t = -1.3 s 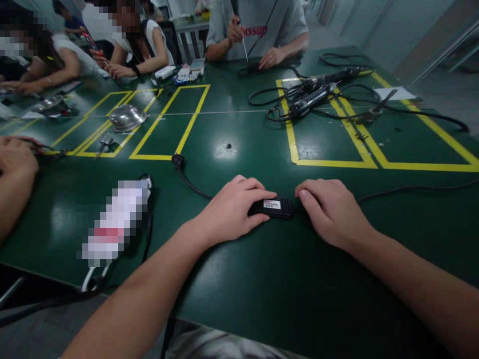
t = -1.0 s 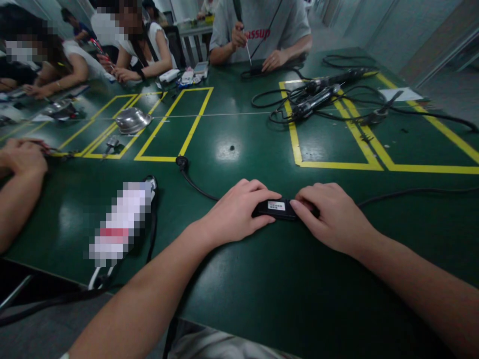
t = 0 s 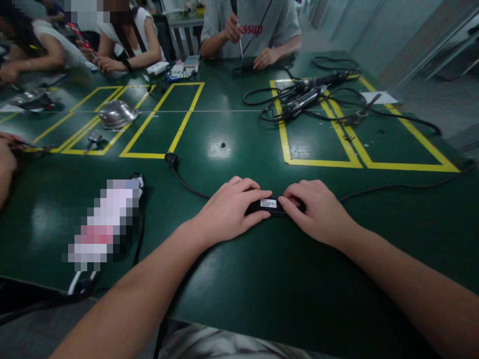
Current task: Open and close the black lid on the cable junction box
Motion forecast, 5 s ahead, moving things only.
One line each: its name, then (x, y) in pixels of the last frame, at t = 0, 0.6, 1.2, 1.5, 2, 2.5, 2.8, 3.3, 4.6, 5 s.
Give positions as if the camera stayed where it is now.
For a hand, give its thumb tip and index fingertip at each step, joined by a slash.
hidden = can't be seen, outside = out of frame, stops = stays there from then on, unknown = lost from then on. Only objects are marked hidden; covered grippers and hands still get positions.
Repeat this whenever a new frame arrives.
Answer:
black junction box lid with white label: (268, 204) (247, 182) (247, 183) (247, 183) (251, 181) (266, 206) (267, 198) (245, 181) (252, 180) (267, 207)
left hand: (266, 214)/(272, 196) (245, 187)/(246, 178) (249, 193)/(233, 208) (248, 194)/(233, 209) (245, 187)/(249, 176) (260, 213)/(270, 203) (259, 203)/(265, 191) (241, 184)/(235, 191) (244, 188)/(249, 175) (256, 215)/(268, 203)
right hand: (277, 200)/(288, 209) (279, 193)/(291, 211) (275, 193)/(297, 211) (278, 194)/(298, 211) (287, 188)/(292, 205) (282, 189)/(295, 205) (286, 188)/(296, 207) (281, 190)/(301, 210) (285, 187)/(297, 204) (279, 190)/(296, 204)

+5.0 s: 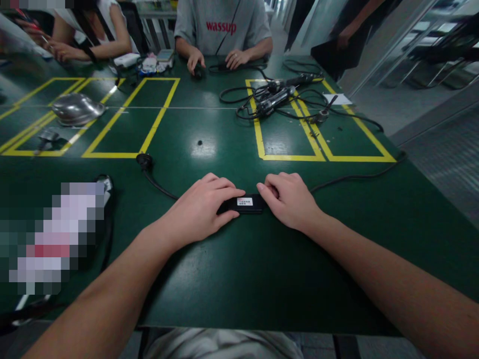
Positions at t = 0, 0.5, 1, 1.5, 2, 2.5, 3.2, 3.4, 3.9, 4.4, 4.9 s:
black junction box lid with white label: (245, 202) (245, 202) (225, 179) (227, 179) (227, 179) (235, 177) (246, 203) (246, 203) (225, 181) stops
left hand: (235, 211)/(245, 199) (236, 212)/(246, 197) (219, 186)/(220, 171) (226, 190)/(216, 199) (226, 190)/(219, 193) (229, 183)/(232, 166) (238, 210)/(246, 198) (239, 210)/(246, 199) (219, 187)/(222, 176) (225, 191)/(214, 206) (227, 192)/(214, 204)
right hand: (255, 185)/(271, 198) (256, 186)/(268, 199) (256, 187)/(267, 204) (253, 189)/(269, 206) (254, 190)/(270, 207) (265, 176)/(269, 197) (253, 188)/(269, 200) (252, 189)/(269, 201) (258, 186)/(265, 204) (253, 190)/(270, 208) (255, 190)/(272, 207)

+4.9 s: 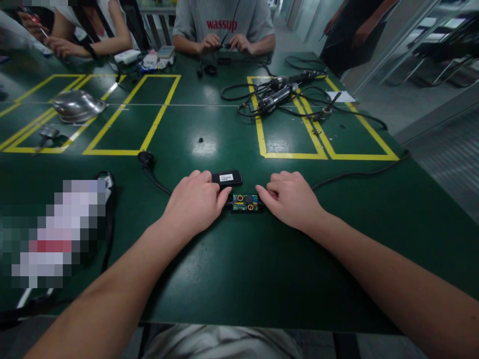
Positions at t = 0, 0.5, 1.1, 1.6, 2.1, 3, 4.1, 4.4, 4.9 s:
black junction box lid with white label: (226, 178) (226, 178) (233, 176) (245, 201) (247, 197) (229, 180) (246, 202) (246, 202) (229, 182)
left hand: (228, 190)/(214, 202) (225, 189)/(215, 204) (228, 184)/(233, 168) (239, 210)/(248, 196) (240, 205)/(248, 184) (228, 189)/(215, 203) (241, 209)/(249, 196) (239, 211)/(247, 199) (223, 190)/(227, 174)
right hand: (256, 188)/(273, 205) (255, 188)/(276, 206) (263, 179)/(264, 192) (260, 179)/(260, 188) (258, 184)/(260, 194) (254, 188)/(271, 205) (265, 177)/(259, 184) (259, 182)/(261, 196) (262, 180)/(268, 198)

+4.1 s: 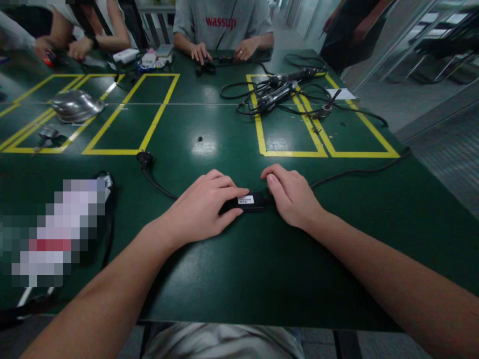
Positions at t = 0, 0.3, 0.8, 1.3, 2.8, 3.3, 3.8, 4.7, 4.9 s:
black junction box lid with white label: (245, 200) (246, 201) (228, 180) (229, 180) (249, 202) (229, 179) stops
left hand: (240, 208)/(249, 195) (238, 209)/(247, 197) (222, 189)/(226, 173) (220, 189)/(212, 200) (243, 211)/(250, 196) (225, 187)/(229, 173) (227, 193)/(213, 203) (230, 194)/(210, 203) (229, 193)/(218, 192)
right hand: (264, 175)/(259, 183) (258, 180)/(261, 195) (262, 178)/(267, 197) (254, 185)/(265, 202) (263, 177)/(265, 195) (259, 181)/(273, 201) (260, 187)/(271, 206) stops

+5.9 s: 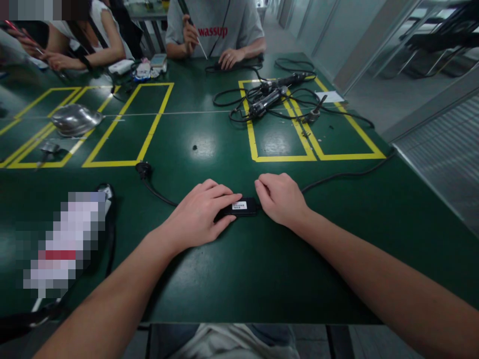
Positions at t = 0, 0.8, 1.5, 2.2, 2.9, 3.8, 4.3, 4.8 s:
black junction box lid with white label: (239, 206) (239, 202) (240, 202) (242, 204) (241, 204) (239, 199) (228, 184) (228, 183)
left hand: (231, 216)/(242, 199) (233, 213)/(242, 195) (234, 212)/(242, 194) (235, 215)/(242, 196) (233, 214)/(241, 197) (237, 207)/(241, 194) (218, 189)/(218, 184) (222, 193)/(208, 208)
right hand: (254, 182)/(259, 196) (251, 179)/(258, 191) (252, 183)/(263, 197) (250, 187)/(261, 201) (249, 185)/(260, 202) (249, 184)/(256, 202) (249, 188)/(260, 205) (248, 189)/(267, 205)

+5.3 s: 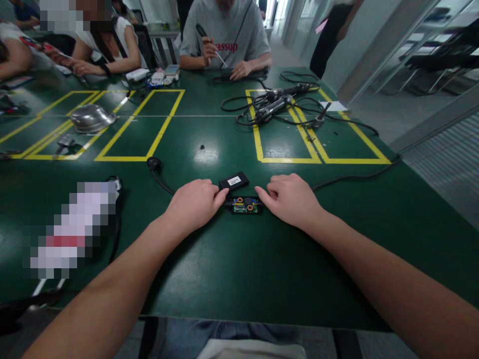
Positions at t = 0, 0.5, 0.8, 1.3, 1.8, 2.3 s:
black junction box lid with white label: (234, 182) (233, 181) (242, 190) (245, 202) stops
left hand: (226, 191)/(212, 206) (227, 189)/(231, 178) (233, 197)/(242, 180) (236, 210)/(246, 196) stops
right hand: (254, 189)/(272, 206) (256, 189)/(270, 203) (263, 180)/(263, 191) (251, 188)/(262, 195) stops

